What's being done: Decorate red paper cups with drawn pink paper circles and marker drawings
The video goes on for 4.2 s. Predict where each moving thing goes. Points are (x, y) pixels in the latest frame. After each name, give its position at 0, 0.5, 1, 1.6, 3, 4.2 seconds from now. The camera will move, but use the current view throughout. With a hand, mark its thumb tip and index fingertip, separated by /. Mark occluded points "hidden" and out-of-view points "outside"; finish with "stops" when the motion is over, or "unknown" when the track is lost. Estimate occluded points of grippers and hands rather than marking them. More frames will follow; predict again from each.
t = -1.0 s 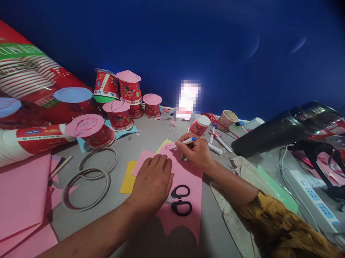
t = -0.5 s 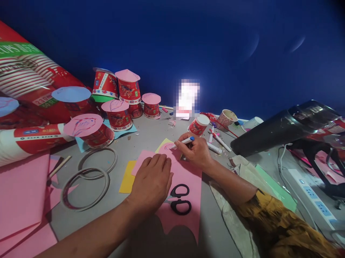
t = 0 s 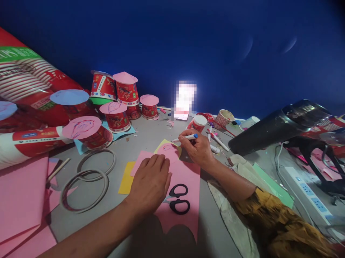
pink paper circle with drawing: (167, 151) (167, 154) (169, 154) (169, 152) (170, 157) (171, 157)
white marker with blue end: (185, 138) (188, 137) (195, 154) (187, 145) (192, 157) (188, 167)
white marker with red tip: (219, 142) (219, 142) (219, 142) (219, 142) (219, 142) (215, 135)
left hand: (168, 171)/(168, 166) (166, 163)/(157, 153) (163, 160)/(163, 145) (173, 160)/(169, 156) (174, 158)/(168, 159) (172, 158)/(165, 164)
right hand: (180, 137)/(180, 139) (180, 137)/(177, 134) (189, 153)/(184, 148) (181, 167)/(182, 155) (183, 159)/(180, 152) (217, 135)/(218, 131)

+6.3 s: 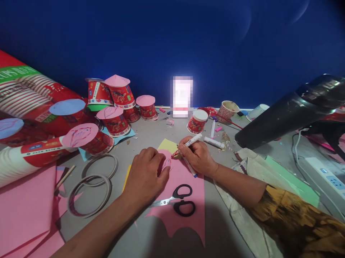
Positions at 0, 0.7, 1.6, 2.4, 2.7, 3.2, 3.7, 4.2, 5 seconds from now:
pink paper circle with drawing: (163, 160) (165, 160) (164, 160) (161, 160) (155, 155) (162, 158) (165, 160) (160, 161) (159, 162)
white marker with red tip: (188, 144) (186, 145) (190, 140) (190, 139) (190, 138) (188, 149) (189, 148) (195, 148) (186, 161)
left hand: (167, 164)/(164, 162) (162, 159)/(161, 159) (162, 159)/(161, 159) (158, 158)/(156, 159) (160, 151)/(148, 138) (166, 157)/(161, 152) (169, 158)/(168, 152) (164, 154)/(164, 154) (162, 153)/(162, 152)
right hand: (178, 143)/(178, 153) (176, 146)/(176, 154) (181, 140)/(181, 145) (180, 139)/(180, 145) (181, 137)/(177, 138) (178, 152)/(175, 144) (179, 152)/(176, 144) (182, 149)/(174, 145) (174, 162)/(169, 161)

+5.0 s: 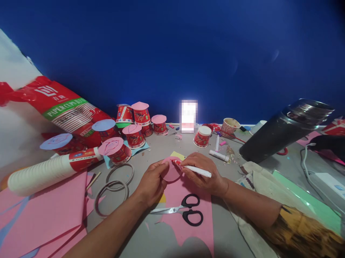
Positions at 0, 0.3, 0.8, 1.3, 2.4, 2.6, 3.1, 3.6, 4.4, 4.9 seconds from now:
white marker with red tip: (194, 169) (193, 170) (193, 170) (194, 170) (195, 170) (194, 170) (195, 170) (196, 170) (207, 155) (199, 160)
right hand: (184, 169)/(180, 168) (183, 170)/(180, 168) (183, 169)/(180, 168) (184, 169)/(181, 168) (184, 168)/(181, 166) (183, 170)/(180, 168) (183, 169)/(180, 168) (183, 169)/(181, 167) (194, 151)/(189, 150) (184, 163)/(182, 156)

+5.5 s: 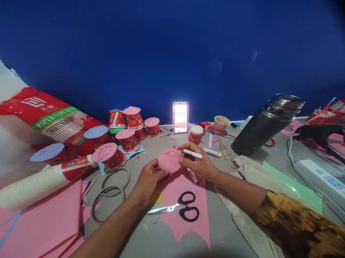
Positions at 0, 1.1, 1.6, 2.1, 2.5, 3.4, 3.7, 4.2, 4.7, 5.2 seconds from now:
pink paper circle with drawing: (170, 161) (167, 164) (168, 164) (168, 166) (171, 167) (177, 172) (168, 164) stops
white marker with blue end: (192, 175) (192, 175) (192, 175) (192, 175) (192, 175) (190, 172) (189, 171) (188, 161) (195, 165) (200, 157)
white marker with red tip: (189, 153) (189, 143) (216, 160) (212, 159) stops
left hand: (174, 171)/(171, 160) (172, 170)/(167, 163) (173, 169)/(168, 163) (173, 169)/(169, 165) (174, 171)/(171, 165) (179, 178)/(175, 164) (172, 169)/(167, 161) stops
right hand: (179, 161)/(179, 151) (190, 155)/(178, 139) (218, 163)/(209, 155) (223, 158)/(214, 150) (201, 172)/(201, 175) (186, 175)/(189, 179) (186, 178)/(188, 167) (192, 169)/(185, 164) (192, 167)/(187, 165) (196, 159)/(191, 156)

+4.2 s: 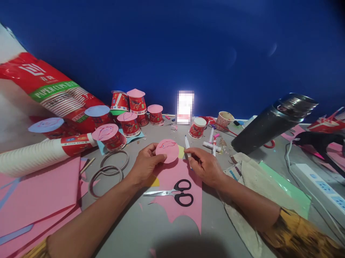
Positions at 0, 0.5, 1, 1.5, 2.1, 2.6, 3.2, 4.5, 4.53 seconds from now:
pink paper circle with drawing: (167, 151) (168, 152) (169, 152) (170, 152) (177, 158) (178, 159) (180, 163) (169, 146) (168, 145)
white marker with blue end: (188, 150) (196, 154) (201, 147) (185, 148) hidden hidden hidden (185, 153) (185, 153)
left hand: (170, 156)/(165, 148) (172, 158)/(167, 149) (172, 158)/(168, 150) (173, 157)/(168, 150) (181, 164)/(175, 154) (178, 156)/(174, 152) (179, 162)/(176, 152) (170, 152)/(160, 141) (169, 151)/(159, 140)
right hand: (191, 158)/(184, 153) (192, 156)/(187, 153) (197, 149)/(191, 145) (190, 161)/(181, 155) (188, 157)/(188, 161) (188, 157)/(190, 163) (185, 162)/(188, 166) (178, 189)/(182, 182) (180, 193)/(182, 184)

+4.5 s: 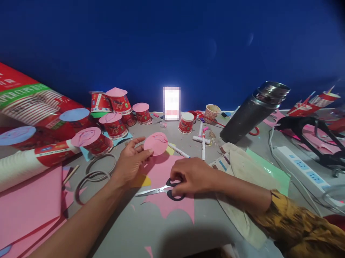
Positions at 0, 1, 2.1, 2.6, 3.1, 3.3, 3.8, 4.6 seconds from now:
pink paper circle with drawing: (156, 143) (139, 135) (146, 142) (146, 144) (147, 145) (148, 146) (148, 147) (149, 145)
black-handled scissors: (167, 188) (171, 162) (171, 162) (171, 164) (171, 164) (171, 164) (173, 160) (170, 170)
left hand: (157, 150)/(147, 140) (140, 140)/(136, 137) (148, 143)/(149, 141) (149, 145)/(150, 148) (147, 147)/(141, 152) (146, 149)/(141, 154) (146, 151)/(139, 158) (154, 150)/(150, 149)
right hand: (171, 189)/(174, 180) (167, 176)/(172, 172) (166, 177)/(175, 174) (165, 179)/(175, 175) (165, 180)/(178, 174) (165, 180)/(180, 173) (179, 168)/(181, 168) (179, 178)/(180, 174)

